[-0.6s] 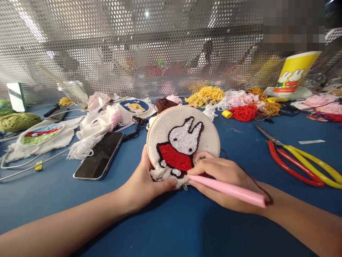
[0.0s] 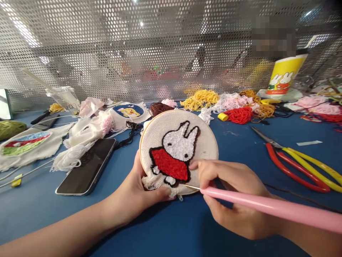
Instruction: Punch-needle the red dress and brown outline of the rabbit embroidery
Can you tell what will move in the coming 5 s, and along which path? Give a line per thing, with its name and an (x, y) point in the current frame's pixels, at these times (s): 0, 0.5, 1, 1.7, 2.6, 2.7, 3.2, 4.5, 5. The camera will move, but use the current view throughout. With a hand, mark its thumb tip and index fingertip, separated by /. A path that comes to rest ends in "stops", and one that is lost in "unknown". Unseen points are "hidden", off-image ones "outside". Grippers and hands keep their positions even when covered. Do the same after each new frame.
embroidery hoop with rabbit design: (178, 151) (177, 151) (171, 148) (164, 138) (163, 141) (163, 142) (163, 141) (170, 148) (170, 151)
pink punch needle: (265, 204) (256, 200) (249, 213) (219, 217) (225, 217) (225, 217) (220, 224) (236, 216) (238, 212)
left hand: (174, 186)/(154, 142) (170, 185)/(155, 145) (170, 181)/(153, 143) (162, 181)/(140, 147) (164, 181)/(141, 143) (164, 181)/(142, 144) (164, 187)/(141, 148) (165, 183)/(145, 146) (159, 184)/(145, 143)
right hand: (207, 191)/(209, 195) (205, 186)/(208, 196) (204, 185)/(198, 197) (203, 187)/(202, 203) (198, 186)/(198, 196) (194, 188)/(197, 198) (201, 196)/(190, 201) (192, 185)/(191, 190) (197, 185)/(198, 197)

